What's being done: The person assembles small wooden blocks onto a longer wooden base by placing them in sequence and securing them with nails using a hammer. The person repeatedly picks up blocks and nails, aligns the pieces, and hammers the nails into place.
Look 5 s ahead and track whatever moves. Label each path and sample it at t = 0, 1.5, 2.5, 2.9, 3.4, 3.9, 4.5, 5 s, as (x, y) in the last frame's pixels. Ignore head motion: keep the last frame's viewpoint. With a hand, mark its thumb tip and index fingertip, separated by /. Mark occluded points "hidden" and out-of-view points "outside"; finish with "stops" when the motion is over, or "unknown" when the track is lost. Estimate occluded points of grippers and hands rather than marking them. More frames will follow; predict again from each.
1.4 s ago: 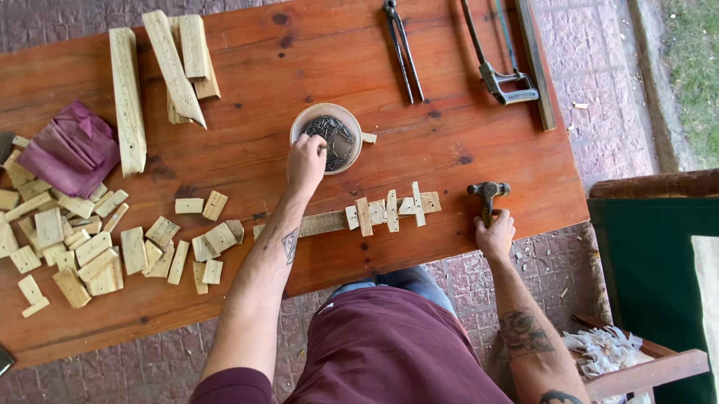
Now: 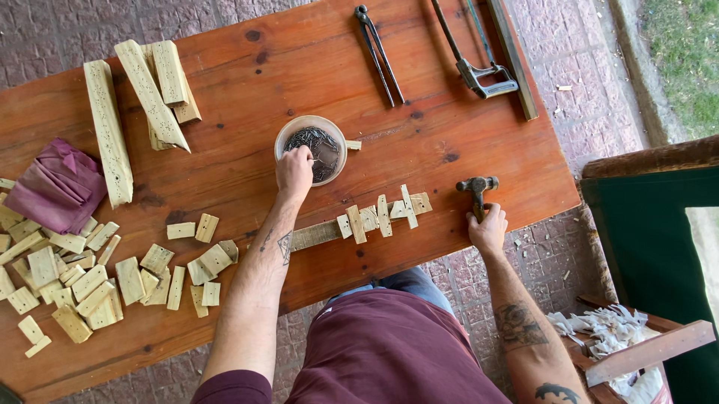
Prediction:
left hand: (311, 160)/(310, 161) (330, 158)/(330, 159) (325, 149)/(324, 146) (323, 145)/(326, 144) (325, 141)/(331, 138) (322, 138)/(323, 143) (315, 144)/(319, 139) (336, 220)/(335, 215)

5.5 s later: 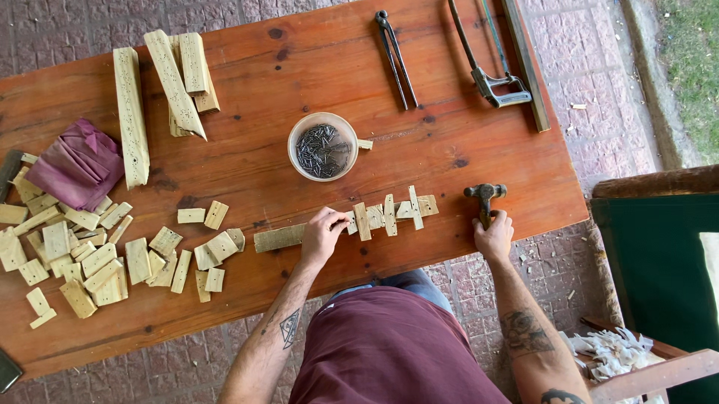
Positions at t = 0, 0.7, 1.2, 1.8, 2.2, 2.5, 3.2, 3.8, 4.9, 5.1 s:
ball-peen hammer: (485, 205) (485, 206) (485, 205) (486, 205) (487, 204) (479, 201) (368, 231) (378, 226) (380, 215) (412, 201)
left hand: (349, 223)/(350, 221) (351, 224)/(351, 223) (349, 225)/(350, 224) (352, 227)/(351, 222) (351, 224)/(351, 223) (352, 224)/(351, 223) (349, 223)/(347, 221) (355, 235)/(341, 205) (354, 237)/(347, 209) (357, 242)/(342, 207)
right hand: (473, 219)/(493, 213) (473, 220)/(492, 213) (473, 220)/(493, 213) (473, 220)/(493, 213) (475, 218)/(494, 213) (474, 213)/(476, 219) (373, 247)/(382, 242) (380, 239)/(390, 238) (383, 230)/(385, 230) (415, 216)/(414, 216)

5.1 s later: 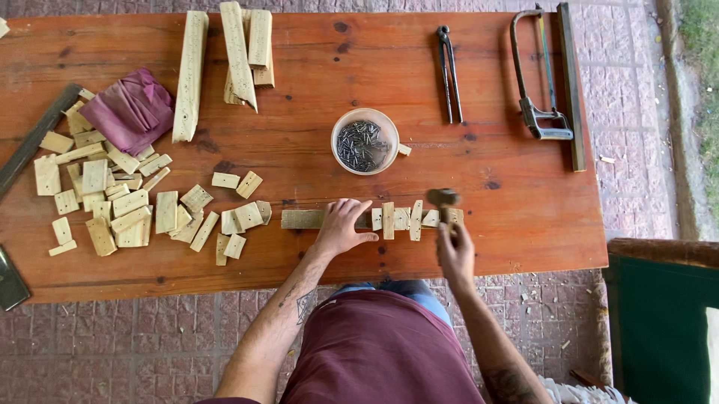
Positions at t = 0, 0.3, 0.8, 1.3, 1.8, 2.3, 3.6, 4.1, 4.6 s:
ball-peen hammer: (446, 211) (511, 225) (507, 235) (504, 238) (503, 238) (503, 238) (496, 233) stops
wide rectangular wooden block: (166, 211) (166, 211) (168, 211) (185, 185) stops
oblong wooden block: (130, 219) (130, 219) (130, 219) (130, 222) (141, 206) stops
left hand: (379, 240)/(371, 204) (288, 199)/(291, 203) (183, 229)/(174, 218) (172, 211)/(165, 202) (139, 247)/(138, 230) (170, 233)/(171, 225) (201, 383)/(214, 376) (92, 298)/(89, 288) (78, 154)/(77, 141)
right hand: (443, 227)/(440, 227) (499, 233)/(511, 232) (496, 248)/(507, 245) (493, 252)/(507, 250) (492, 251)/(507, 250) (492, 251)/(508, 251) (398, 281)/(398, 300) (302, 265)/(306, 286) (267, 273)/(266, 292)

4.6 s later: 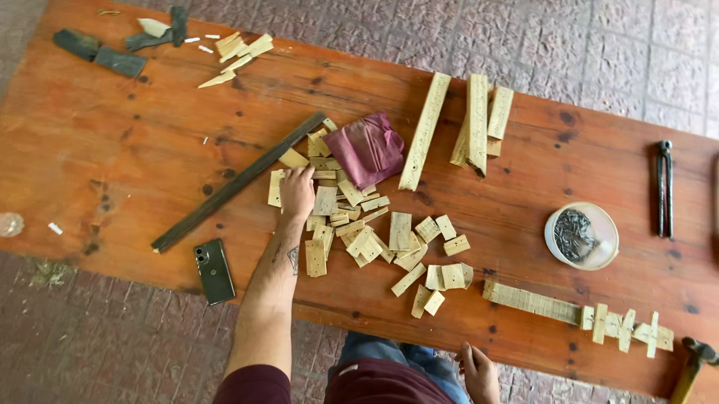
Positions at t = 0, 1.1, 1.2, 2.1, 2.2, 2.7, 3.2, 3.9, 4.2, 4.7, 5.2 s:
long narrow wooden slat: (318, 174) (481, 314) (504, 328) (569, 313) stops
left hand: (311, 177)/(313, 165) (472, 319)/(479, 308) (494, 332)/(502, 322) (571, 331)/(573, 302) (572, 334)/(575, 302) (574, 334)/(575, 298) (573, 332)/(579, 295) (578, 334)/(582, 297) stops
right hand: (465, 343)/(456, 361) (504, 324)/(501, 313) (525, 336)/(523, 328) (578, 341)/(566, 342) (578, 339)/(566, 340) (589, 347)/(579, 355) (578, 248)/(578, 245) (560, 243)/(560, 238) (557, 236)/(557, 235) (555, 235)/(556, 233) (589, 257)/(589, 250)

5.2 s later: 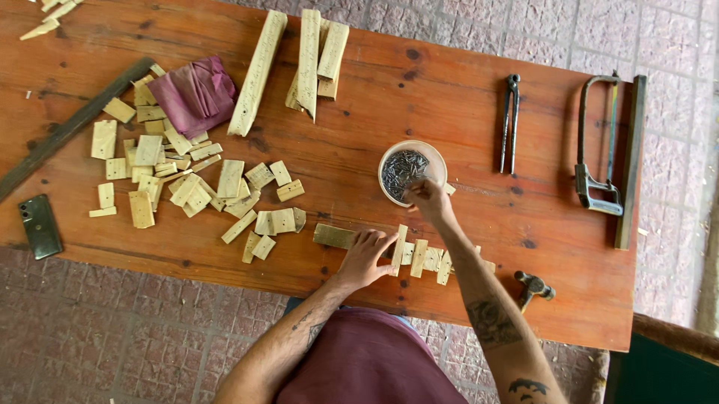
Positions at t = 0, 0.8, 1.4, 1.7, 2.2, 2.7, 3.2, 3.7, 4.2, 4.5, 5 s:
ball-peen hammer: (528, 296) (528, 296) (528, 296) (528, 296) (528, 296) (528, 299) (471, 279) (416, 270) (420, 266) (431, 264) (419, 264)
small metal nail: (408, 193) (400, 249) (401, 248) (399, 248) (400, 248) (402, 252) (401, 249) (398, 248) (399, 248) (401, 250) hidden
left hand: (396, 271)/(399, 233) (396, 273)/(397, 238) (398, 254)/(399, 250) (400, 251)/(398, 248) (398, 253)/(399, 251) (401, 254)/(401, 254) (400, 251)/(400, 251) (399, 250)/(397, 249) (398, 249)/(398, 248) (398, 260)/(402, 237) (404, 273)/(405, 232)
right hand: (405, 194)/(410, 187) (401, 253)/(401, 253) (406, 253)/(405, 252) (448, 261)/(448, 256) (498, 299)/(500, 293) (514, 317)/(526, 314) (464, 294)/(459, 299) (411, 282)/(417, 296) (418, 281)/(420, 293) (431, 279)/(428, 294) (419, 280)/(421, 291)

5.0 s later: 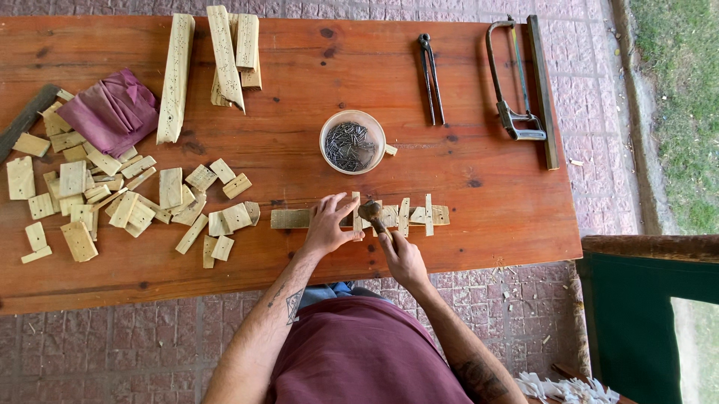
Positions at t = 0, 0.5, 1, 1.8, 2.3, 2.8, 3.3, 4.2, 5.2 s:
ball-peen hammer: (377, 223) (377, 222) (373, 223) (381, 222) (380, 224) (379, 226) (403, 210) (476, 223) (433, 231)
left hand: (366, 236)/(358, 199) (367, 237)/(361, 196) (368, 238)/(360, 196) (366, 237)/(360, 196) (358, 239)/(357, 198) (359, 238)/(357, 197) (360, 239)/(358, 196) (210, 270)/(217, 252) (201, 246)/(194, 237)
right hand: (380, 237)/(386, 248) (381, 235)/(387, 249) (375, 237)/(385, 249) (385, 235)/(388, 250) (383, 239)/(390, 253) (381, 243)/(387, 246) (405, 224)/(407, 238) (470, 233)/(481, 239) (312, 218)/(309, 210)

